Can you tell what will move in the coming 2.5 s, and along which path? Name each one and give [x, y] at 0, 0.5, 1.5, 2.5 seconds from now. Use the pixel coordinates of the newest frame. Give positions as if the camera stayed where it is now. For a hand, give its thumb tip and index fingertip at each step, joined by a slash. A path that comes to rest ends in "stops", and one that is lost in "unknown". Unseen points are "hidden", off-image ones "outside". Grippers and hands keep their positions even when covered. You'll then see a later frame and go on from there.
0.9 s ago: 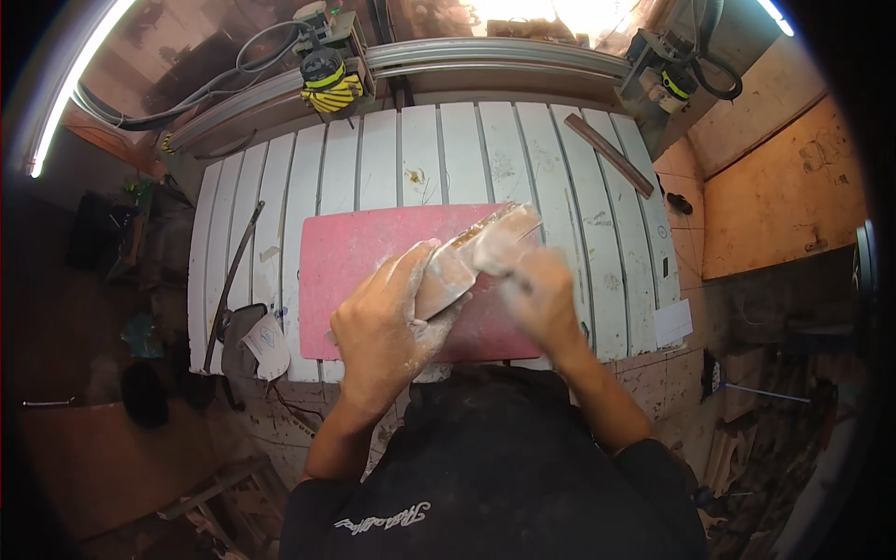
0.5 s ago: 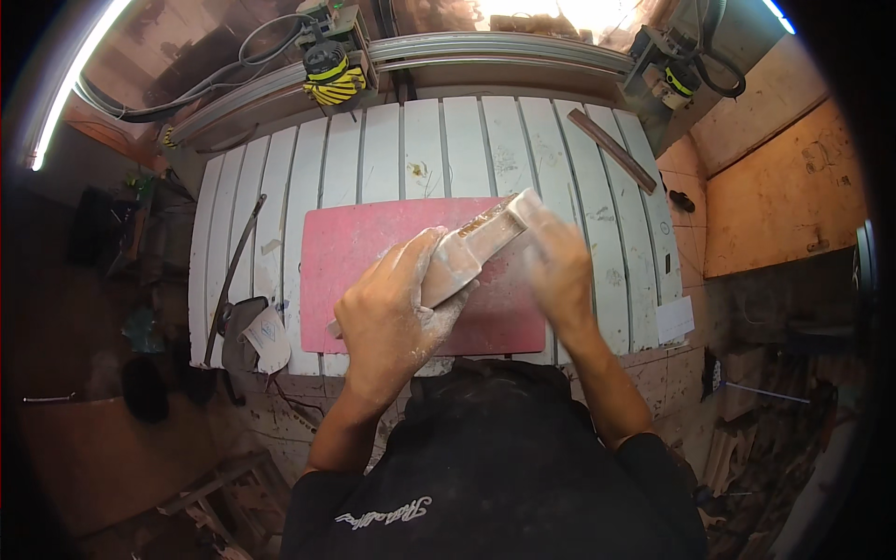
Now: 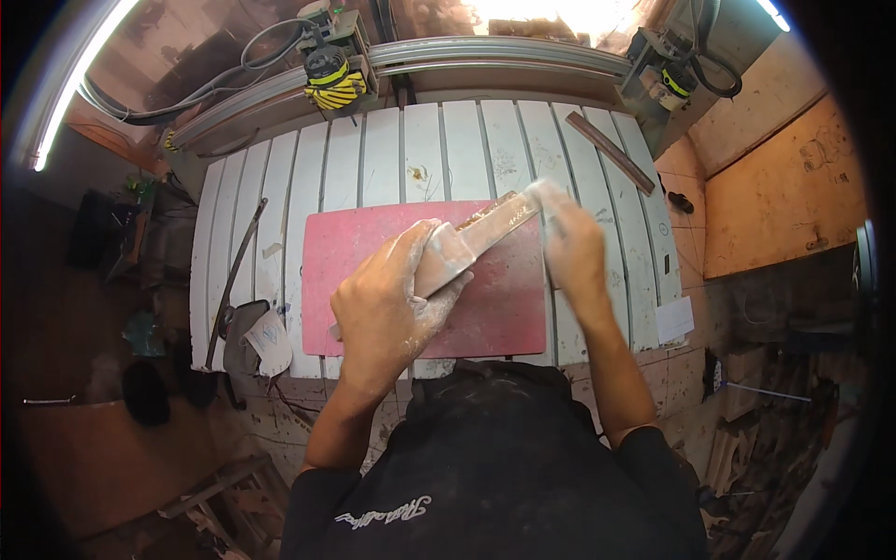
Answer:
small folded sandpaper: [546, 196] [527, 199] [510, 219] [486, 230]
right hand: [552, 230]/[530, 199] [528, 244]/[512, 209] [524, 257]/[498, 226] [512, 261]/[485, 228]

